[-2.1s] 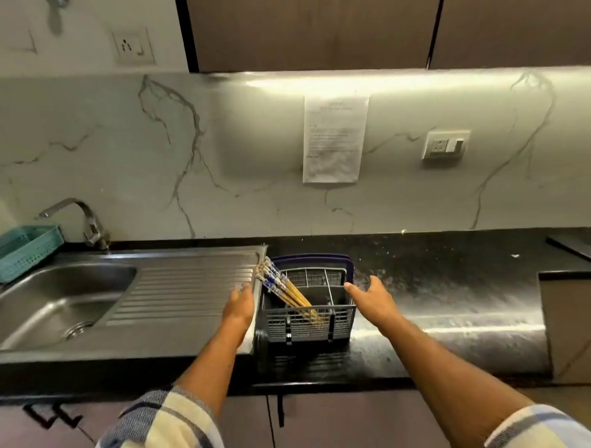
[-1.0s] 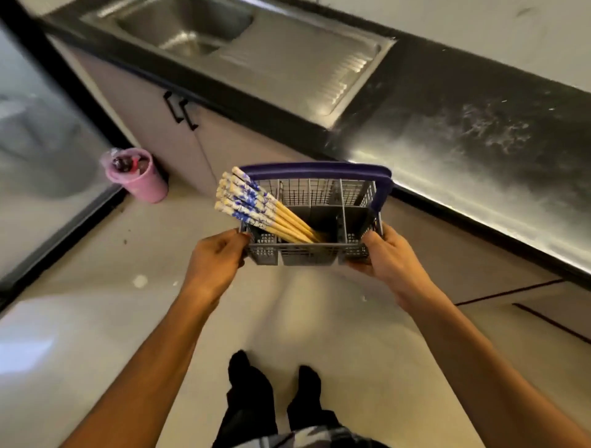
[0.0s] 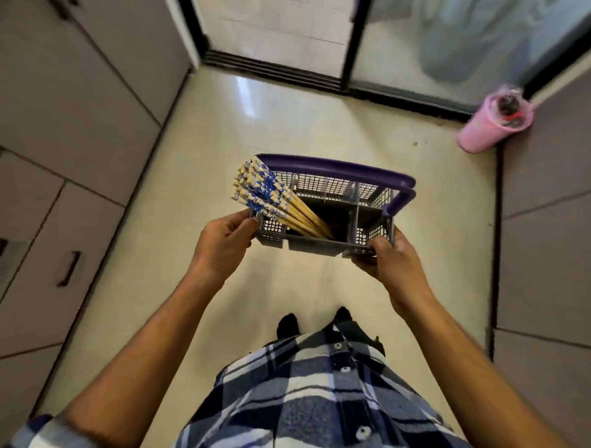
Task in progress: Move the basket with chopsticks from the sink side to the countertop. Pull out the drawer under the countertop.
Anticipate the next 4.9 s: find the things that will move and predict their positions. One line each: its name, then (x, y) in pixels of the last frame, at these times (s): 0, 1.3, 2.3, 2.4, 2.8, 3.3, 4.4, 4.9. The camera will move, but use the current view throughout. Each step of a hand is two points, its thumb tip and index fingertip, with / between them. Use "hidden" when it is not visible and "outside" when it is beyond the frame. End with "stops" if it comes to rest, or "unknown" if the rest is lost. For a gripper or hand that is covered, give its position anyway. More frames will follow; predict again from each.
grey cutlery basket with purple handle: (325, 214) outside outside outside stops
left hand: (249, 215)/(264, 216) outside outside outside outside outside outside outside
right hand: (368, 232)/(364, 216) outside outside outside outside outside outside outside

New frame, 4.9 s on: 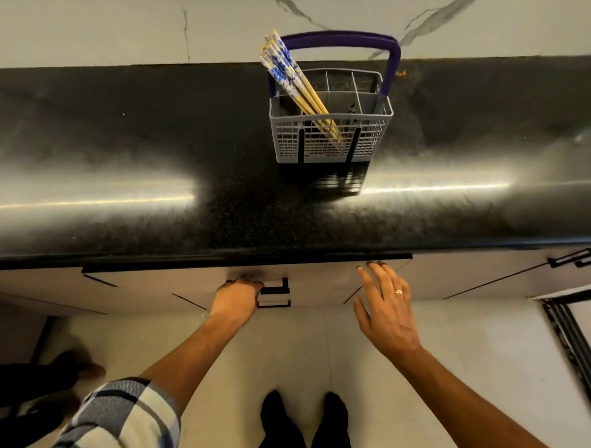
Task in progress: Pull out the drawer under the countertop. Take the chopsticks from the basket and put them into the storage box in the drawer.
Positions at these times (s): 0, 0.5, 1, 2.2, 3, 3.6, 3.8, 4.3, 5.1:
kitchen drawer with black handle: (254, 280) (258, 296) (258, 355) (277, 257) stops
white hinged plastic storage box: hidden (322, 273) (322, 273) (332, 341) stops
pair of blue-patterned wooden chopsticks: hidden hidden hidden hidden hidden hidden (287, 51) outside outside
left hand: (252, 293)/(261, 286) (253, 330)/(260, 324) outside/(265, 442) (291, 375)/(273, 325) (269, 205)/(271, 196) (276, 71)/(275, 73) (282, 69)/(281, 71) outside outside
right hand: (359, 298)/(364, 271) (374, 313)/(376, 289) (394, 414)/(390, 396) (376, 360)/(375, 312) (345, 141)/(342, 128) (293, 81)/(292, 81) (290, 73)/(289, 82) outside outside

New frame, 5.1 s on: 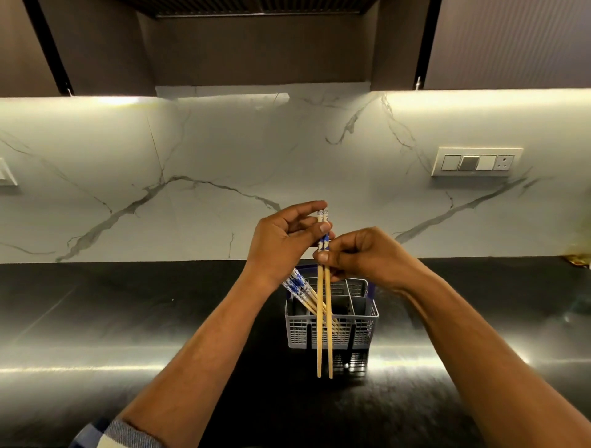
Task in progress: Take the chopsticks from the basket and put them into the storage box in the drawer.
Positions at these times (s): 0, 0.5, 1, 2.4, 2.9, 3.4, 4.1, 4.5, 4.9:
pair of blue-patterned wooden chopsticks: (324, 294) (337, 319) (353, 412) outside outside outside stops
left hand: (324, 227)/(325, 203) (323, 244)/(321, 223) (341, 329)/(339, 308) (285, 447)/(291, 440) (287, 442)/(293, 437) (282, 395)/(288, 390) (287, 290)/(286, 289) (290, 292)/(290, 292) (287, 286)/(284, 287)
right hand: (323, 258)/(320, 265) (335, 308)/(321, 313) (349, 406)/(341, 404) outside outside outside (306, 295)/(308, 293) (303, 297)/(301, 296) (307, 291)/(304, 291)

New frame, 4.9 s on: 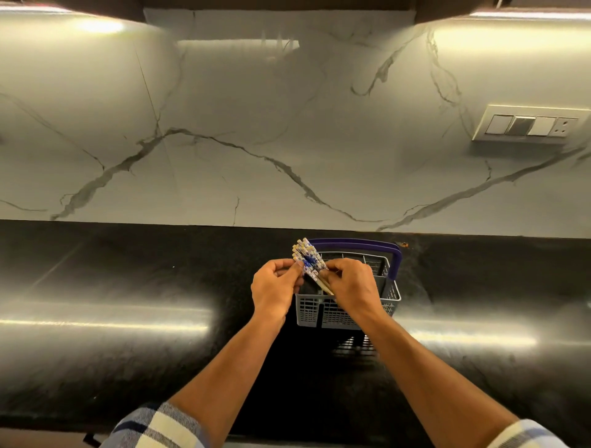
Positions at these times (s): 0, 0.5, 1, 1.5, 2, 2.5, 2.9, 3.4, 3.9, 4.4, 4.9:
pair of blue-patterned wooden chopsticks: (316, 276) (350, 244) (366, 294) (375, 315) (386, 333) (393, 345) (408, 397) outside outside outside outside
left hand: (300, 262)/(297, 263) (341, 205)/(334, 168) (353, 215)/(359, 181) (362, 229)/(370, 193) (365, 238)/(371, 203) (361, 239)/(359, 205) (366, 271)/(368, 238) (373, 427)/(374, 392) outside outside outside
right hand: (323, 269)/(318, 269) (343, 221)/(339, 220) (352, 249)/(349, 254) (356, 258)/(353, 266) (358, 266)/(358, 275) (360, 302)/(354, 303) (361, 332)/(355, 337) outside outside outside outside

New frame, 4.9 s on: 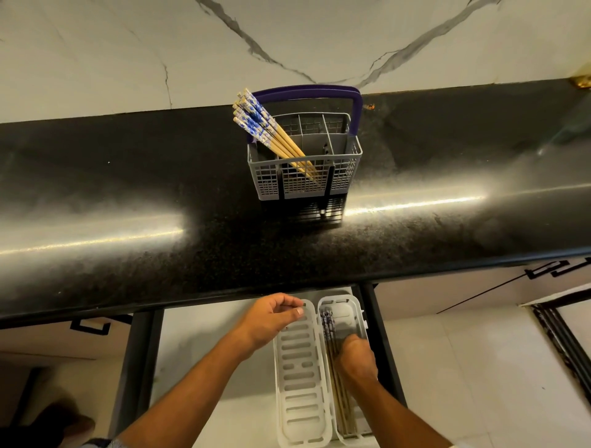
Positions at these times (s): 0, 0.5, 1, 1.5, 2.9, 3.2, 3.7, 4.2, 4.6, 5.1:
pair of blue-patterned wooden chopsticks: hidden hidden hidden hidden (248, 99) (246, 75) (252, 83) (261, 92) (273, 109) (309, 198)
left hand: (302, 311)/(304, 303) (297, 307)/(299, 306) (289, 260)/(291, 253) (231, 123)/(231, 118) (211, 50)/(214, 47) outside outside outside outside (292, 100)/(297, 86)
right hand: (342, 349)/(340, 352) (339, 354)/(336, 354) (346, 304)/(342, 303) (304, 144)/(303, 136) (239, 83)/(236, 78) (225, 38)/(221, 40) (240, 45)/(232, 57) (249, 49)/(243, 64) (262, 72)/(254, 85) (304, 174)/(299, 181)

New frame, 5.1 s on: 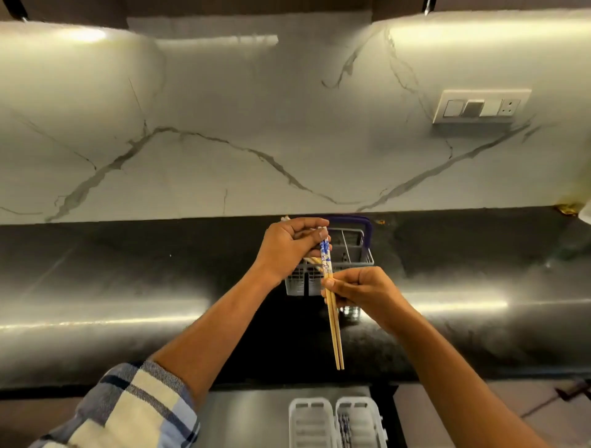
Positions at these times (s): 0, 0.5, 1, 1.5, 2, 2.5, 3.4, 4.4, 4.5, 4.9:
pair of blue-patterned wooden chopsticks: (331, 300) (362, 445) outside outside outside outside outside hidden hidden hidden
left hand: (322, 234)/(325, 225) (350, 375)/(353, 365) (329, 394)/(330, 395) (312, 402)/(316, 404) (312, 396)/(317, 398) (310, 393)/(315, 394) (312, 381)/(316, 380) (288, 243)/(290, 243) (281, 239)/(282, 237) (290, 243)/(290, 246)
right hand: (328, 282)/(324, 286) (359, 427)/(352, 430) outside outside outside outside outside (309, 250)/(306, 251) (303, 241)/(300, 240) (298, 240)/(293, 243)

